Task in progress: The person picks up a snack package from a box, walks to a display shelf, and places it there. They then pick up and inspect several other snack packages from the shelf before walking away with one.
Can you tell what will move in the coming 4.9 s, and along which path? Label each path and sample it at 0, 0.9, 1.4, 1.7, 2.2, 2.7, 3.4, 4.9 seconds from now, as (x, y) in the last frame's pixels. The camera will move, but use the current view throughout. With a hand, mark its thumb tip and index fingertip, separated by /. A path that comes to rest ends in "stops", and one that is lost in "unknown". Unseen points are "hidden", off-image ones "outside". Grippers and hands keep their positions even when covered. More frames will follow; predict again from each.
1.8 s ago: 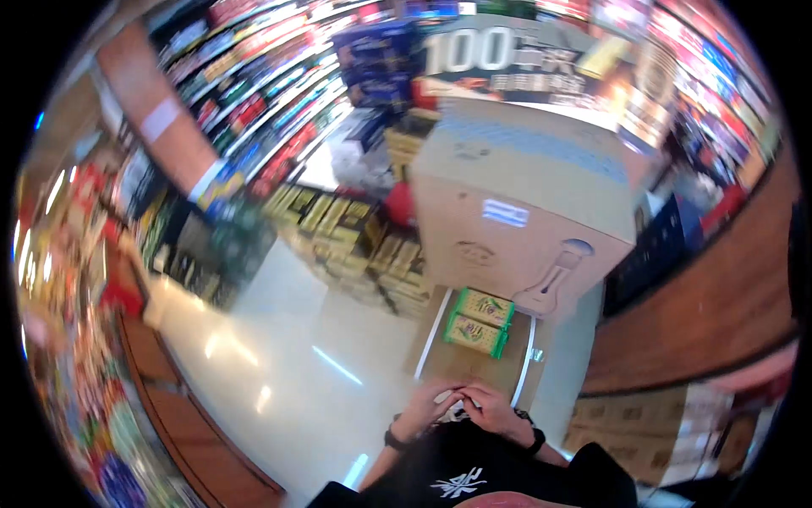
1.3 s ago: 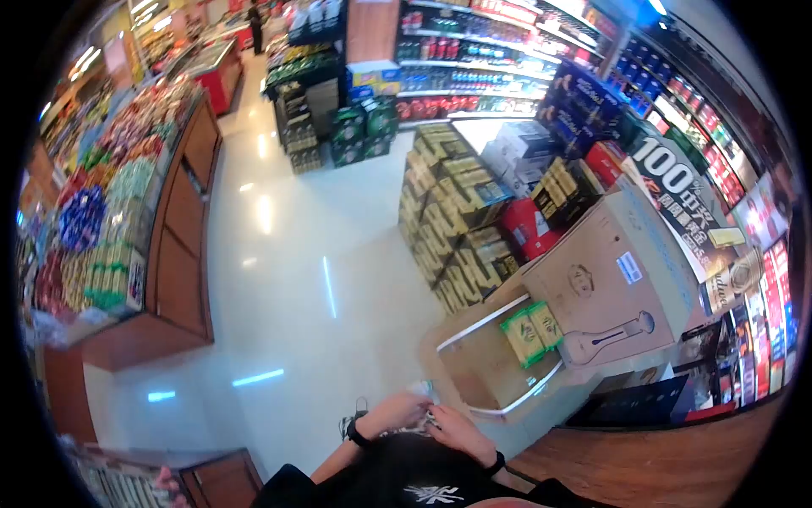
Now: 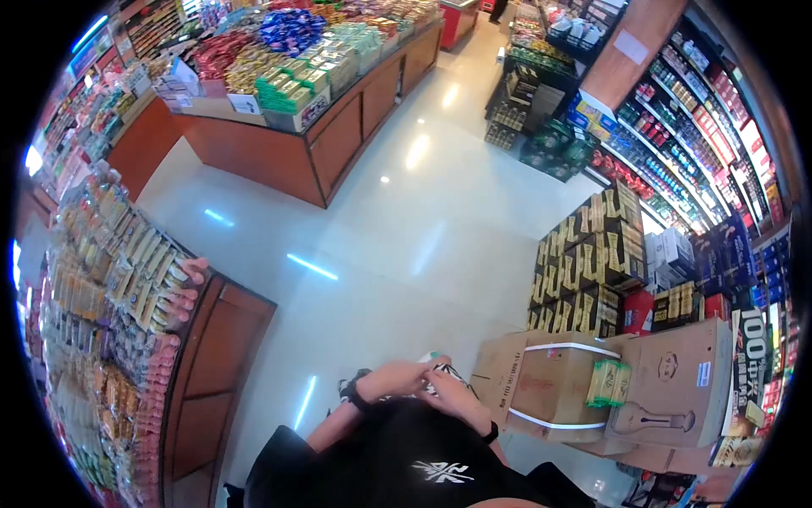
left hand: (424, 381)/(428, 374) (401, 336)/(405, 328) (428, 275)/(428, 270) (447, 255)/(446, 249) (431, 250)/(426, 250) (375, 188)/(379, 190) (334, 155)/(340, 155) (312, 112)/(313, 113)
right hand: (418, 395)/(421, 380) (407, 350)/(405, 335) (430, 286)/(426, 274) (445, 266)/(442, 257) (433, 259)/(425, 255) (377, 197)/(376, 192) (332, 161)/(332, 159) (318, 100)/(316, 102)

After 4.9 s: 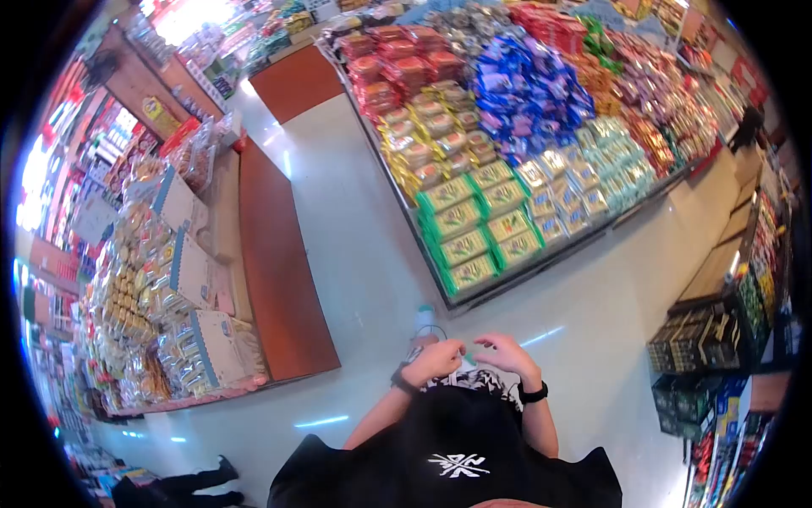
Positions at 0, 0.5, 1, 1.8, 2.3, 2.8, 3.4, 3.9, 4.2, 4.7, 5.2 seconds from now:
green and yellow cracker packet: (472, 272) (472, 272) (472, 272) (467, 288) (506, 362) (496, 507) outside outside outside outside outside
left hand: (457, 358)/(460, 352) (460, 303)/(450, 289) (455, 296)/(447, 290) (456, 297)/(442, 314) (487, 354)/(482, 353) (497, 501)/(502, 502) outside outside outside outside outside
right hand: (474, 355)/(475, 341) (476, 286)/(500, 268) (471, 280)/(493, 267) (474, 289)/(490, 285) (504, 370)/(520, 372) outside outside outside outside outside outside

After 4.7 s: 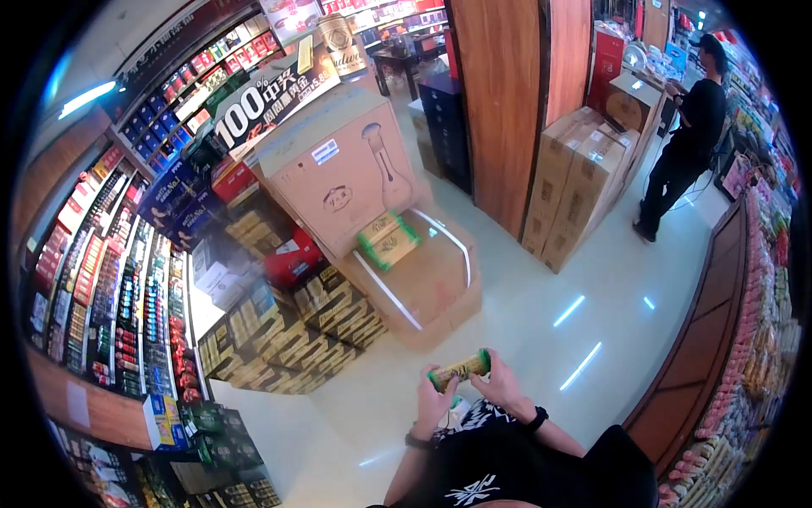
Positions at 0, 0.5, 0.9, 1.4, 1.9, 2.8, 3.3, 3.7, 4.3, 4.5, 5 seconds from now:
green and yellow cracker packet: (459, 371) (452, 327) (443, 275) (449, 249) (402, 235) (380, 232) (379, 230) (374, 226) (430, 246) (446, 244) (495, 292)
left hand: (457, 380)/(438, 366) (445, 331)/(431, 322) (435, 290)/(417, 278) (445, 264)/(426, 251) (408, 243)/(372, 236) (384, 250)/(361, 245) (375, 245)/(363, 244) (367, 241)/(351, 236) (423, 255)/(411, 254) (448, 258)/(437, 260) (490, 299)/(474, 312)
right hand: (472, 376)/(485, 348) (468, 332)/(474, 309) (458, 273)/(462, 253) (457, 241)/(463, 227) (419, 231)/(416, 205) (396, 225)/(397, 214) (390, 225)/(392, 210) (386, 225)/(389, 212) (442, 241)/(435, 232) (453, 241)/(444, 230) (507, 283)/(496, 276)

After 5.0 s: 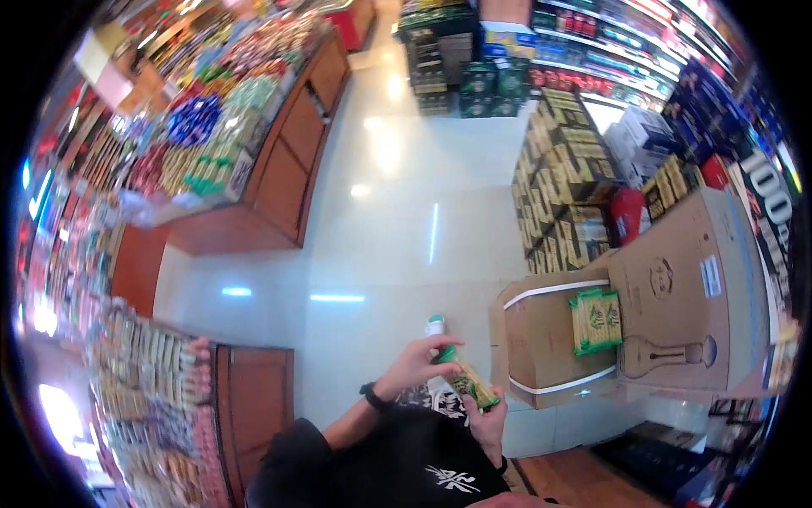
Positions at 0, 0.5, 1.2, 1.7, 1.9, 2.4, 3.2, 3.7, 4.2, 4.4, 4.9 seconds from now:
green and yellow cracker packet: (466, 378) (407, 350) (272, 279) (260, 263) (242, 250) (256, 200) (260, 165) (232, 160) (220, 172) stops
left hand: (460, 365)/(461, 343) (405, 334)/(404, 315) (269, 292)/(252, 262) (257, 277)/(245, 262) (243, 263)/(230, 257) (257, 211)/(246, 209) (256, 178)/(251, 176) (227, 172)/(222, 169) (221, 176)/(210, 182) (222, 177)/(212, 186) (222, 177)/(216, 188)
right hand: (465, 397)/(481, 393) (401, 370)/(413, 364) (281, 277)/(295, 259) (274, 256)/(279, 245) (251, 238)/(255, 227) (265, 187)/(266, 183) (268, 154)/(271, 153) (238, 151)/(243, 150) (225, 162)/(229, 163) (224, 162)/(230, 164) (229, 168)/(232, 168)

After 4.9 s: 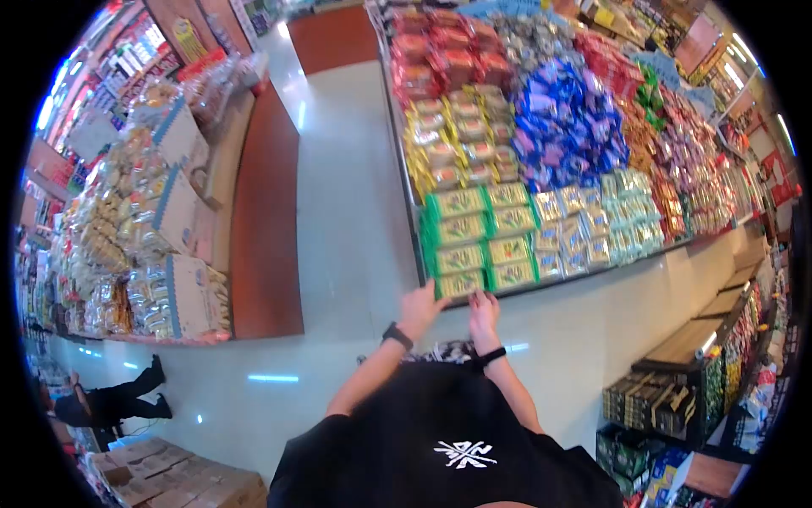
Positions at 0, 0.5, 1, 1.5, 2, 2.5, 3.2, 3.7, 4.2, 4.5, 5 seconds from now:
left hand: (450, 301)/(431, 282) (427, 311)/(406, 279) (441, 352)/(446, 333) (452, 474)/(465, 466) outside outside outside outside outside outside outside
right hand: (478, 289)/(480, 288) (491, 302)/(487, 302) (467, 358)/(464, 353) (457, 483)/(460, 472) outside outside outside outside outside outside outside

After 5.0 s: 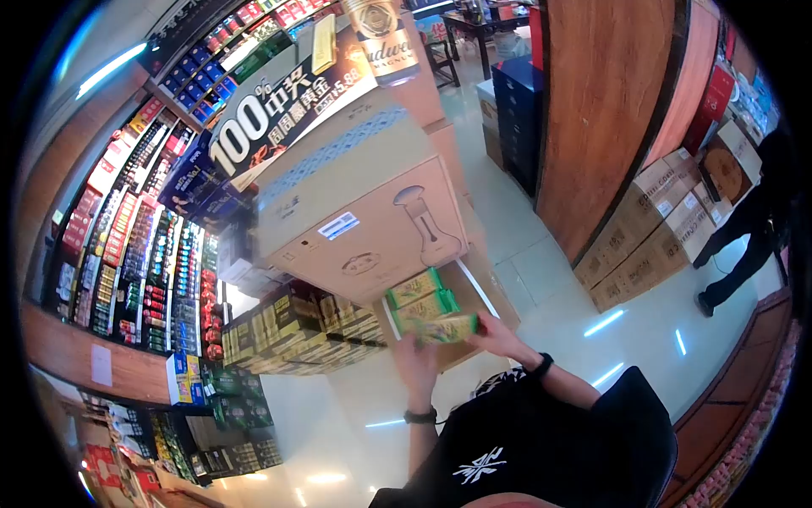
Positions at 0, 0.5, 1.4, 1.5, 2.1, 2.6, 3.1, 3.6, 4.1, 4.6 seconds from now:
green and yellow cracker packet: (445, 330) (444, 384) (376, 455) (367, 463) (377, 493) outside outside outside outside outside
left hand: (434, 345)/(417, 333) (436, 395)/(411, 379) (362, 484)/(355, 481) (359, 485)/(355, 481) outside outside outside outside outside outside
right hand: (464, 337)/(466, 320) (447, 397)/(454, 384) (371, 463)/(370, 457) (355, 477)/(354, 471) (375, 493)/(367, 491) outside outside outside outside outside

